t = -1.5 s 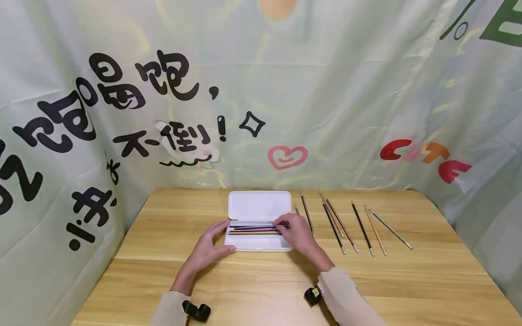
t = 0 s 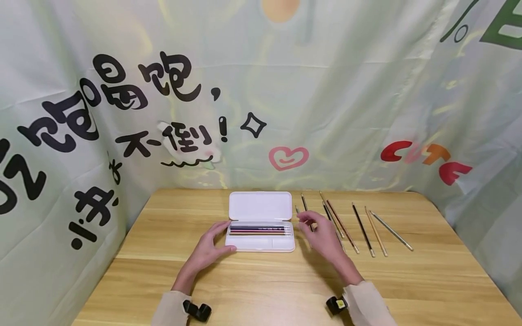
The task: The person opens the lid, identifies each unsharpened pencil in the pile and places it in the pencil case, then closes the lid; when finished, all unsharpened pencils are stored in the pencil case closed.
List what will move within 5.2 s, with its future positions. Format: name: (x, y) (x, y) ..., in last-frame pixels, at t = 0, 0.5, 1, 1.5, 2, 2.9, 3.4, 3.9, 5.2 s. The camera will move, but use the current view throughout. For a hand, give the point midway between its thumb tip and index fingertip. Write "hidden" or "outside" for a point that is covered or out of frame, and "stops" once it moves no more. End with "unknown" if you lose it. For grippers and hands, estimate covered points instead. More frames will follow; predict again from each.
red pencil: (343, 225) (343, 225) (343, 225) (342, 226) (338, 219) (310, 222) (279, 223) (265, 230) (261, 230)
right hand: (303, 222) (342, 217) (351, 230) (351, 234) (351, 231) (327, 228) (298, 226) (279, 230) (297, 204)

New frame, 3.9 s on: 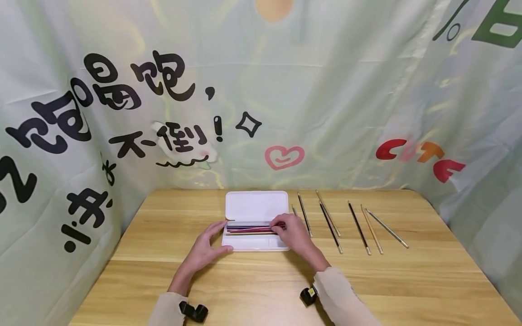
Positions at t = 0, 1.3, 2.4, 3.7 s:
right hand: (276, 229) (293, 203) (294, 200) (288, 232)

